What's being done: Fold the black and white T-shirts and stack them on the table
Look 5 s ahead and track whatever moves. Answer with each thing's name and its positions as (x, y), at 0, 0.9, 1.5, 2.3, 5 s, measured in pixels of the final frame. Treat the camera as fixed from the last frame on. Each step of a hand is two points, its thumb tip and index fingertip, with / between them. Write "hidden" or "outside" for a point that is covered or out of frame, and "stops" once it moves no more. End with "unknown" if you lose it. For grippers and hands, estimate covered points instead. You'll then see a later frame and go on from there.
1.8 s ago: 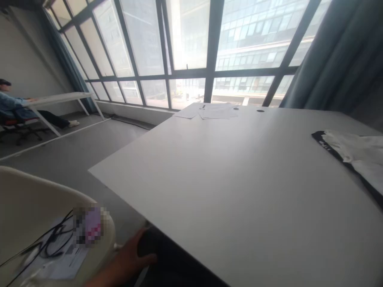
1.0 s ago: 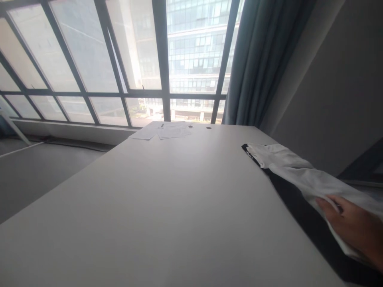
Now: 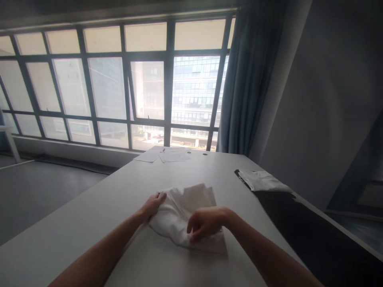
white T-shirt: (183, 214) (170, 222) (176, 229) (173, 190) (119, 225)
left hand: (169, 191)/(171, 194) (140, 182)/(139, 180) (165, 212)/(168, 208) (119, 182)/(116, 178) (122, 182)/(118, 178)
right hand: (188, 226)/(187, 223) (190, 207)/(192, 202) (195, 206)/(196, 202) (227, 175)/(226, 180) (122, 237)/(125, 203)

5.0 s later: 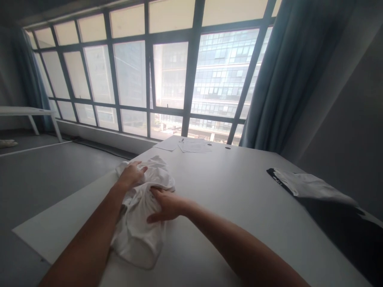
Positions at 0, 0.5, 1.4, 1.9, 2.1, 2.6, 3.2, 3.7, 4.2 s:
white T-shirt: (142, 209) (151, 167) (147, 177) stops
off-white T-shirt: (311, 187) (311, 187) (290, 157) (231, 223) (226, 227) (213, 212) (242, 215) (260, 235) (229, 209)
left hand: (145, 167)/(141, 162) (152, 181)/(148, 177) (180, 183)/(178, 180) (212, 200)/(208, 208) (208, 192)/(205, 189) (188, 180)/(185, 179) (207, 203)/(205, 199) (209, 201)/(205, 186) (180, 165)/(179, 170)
right hand: (147, 224)/(149, 188) (177, 176)/(181, 171) (310, 160)/(305, 161) (235, 171)/(235, 182) (227, 185)/(230, 186) (230, 196)/(236, 201) (250, 165)/(249, 177) (257, 161)/(257, 177) (265, 159)/(256, 169)

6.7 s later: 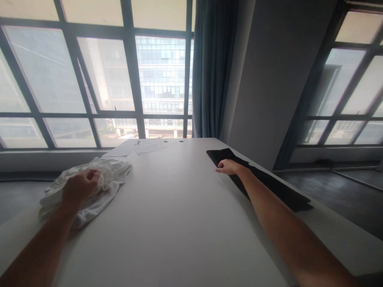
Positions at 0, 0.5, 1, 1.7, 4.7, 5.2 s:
off-white T-shirt: (99, 175) (63, 191) stops
long black garment: (272, 186) (252, 187) (213, 194) (158, 203) (81, 170) (58, 181)
left hand: (99, 176)/(95, 174) (119, 182)/(118, 177) (140, 183)/(145, 170) (146, 198)/(150, 181) (125, 165)/(118, 160) unknown
right hand: (207, 174)/(211, 171) (229, 174)/(229, 172) unknown

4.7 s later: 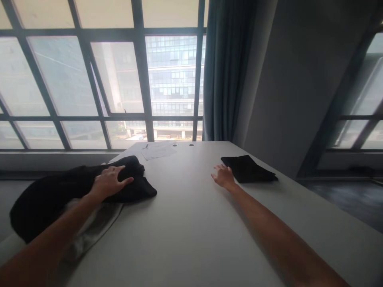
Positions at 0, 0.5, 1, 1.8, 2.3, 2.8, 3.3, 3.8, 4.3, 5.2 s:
long black garment: (78, 189) (18, 227) stops
plain black T-shirt: (248, 169) (251, 167) (218, 191) (165, 235) (159, 231) (154, 229) (122, 183) (109, 189) (117, 188) (101, 201)
right hand: (213, 174)/(214, 168) (242, 178)/(243, 176) (207, 153)/(211, 165) (166, 160)/(165, 185) (168, 175)/(166, 175) (179, 162)/(180, 156) (158, 124)/(158, 124) (152, 171)/(152, 163) (243, 173)/(250, 172) (246, 174)/(248, 176)

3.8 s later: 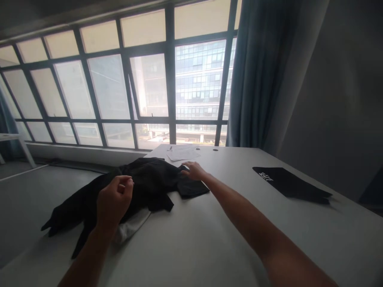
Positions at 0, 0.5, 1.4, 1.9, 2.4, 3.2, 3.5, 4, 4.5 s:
plain black T-shirt: (147, 185) (153, 186) (137, 195) stops
black T-shirt with white print: (290, 184) (290, 184) (288, 181) (281, 197) (277, 198) (234, 254) (222, 277) outside (219, 214)
left hand: (130, 180)/(129, 180) (176, 194)/(176, 180) (148, 180)/(139, 180) (145, 177)/(137, 181) (133, 186)/(126, 191) (197, 222)/(195, 230) (207, 239)/(198, 233) (200, 241)/(211, 232) (175, 221)/(172, 217)
right hand: (181, 173)/(181, 165) (282, 187)/(291, 187) (287, 189)/(289, 191) (277, 201)/(274, 202) (287, 197)/(281, 194) (234, 195)/(224, 198) (214, 225)/(211, 218) (223, 224)/(211, 220) (233, 184)/(225, 174)

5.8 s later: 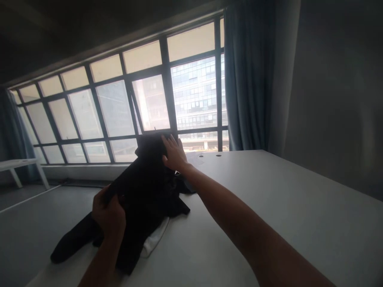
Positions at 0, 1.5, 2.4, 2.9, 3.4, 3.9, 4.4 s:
black T-shirt with white print: (141, 175) hidden (254, 220) (262, 222) (262, 225) (251, 231) (243, 222)
right hand: (164, 159)/(162, 138) (286, 203)/(282, 200) (255, 199)/(255, 200) (262, 189)/(263, 192) (257, 196)/(259, 199) (244, 195)/(243, 198) (232, 186)/(220, 175)

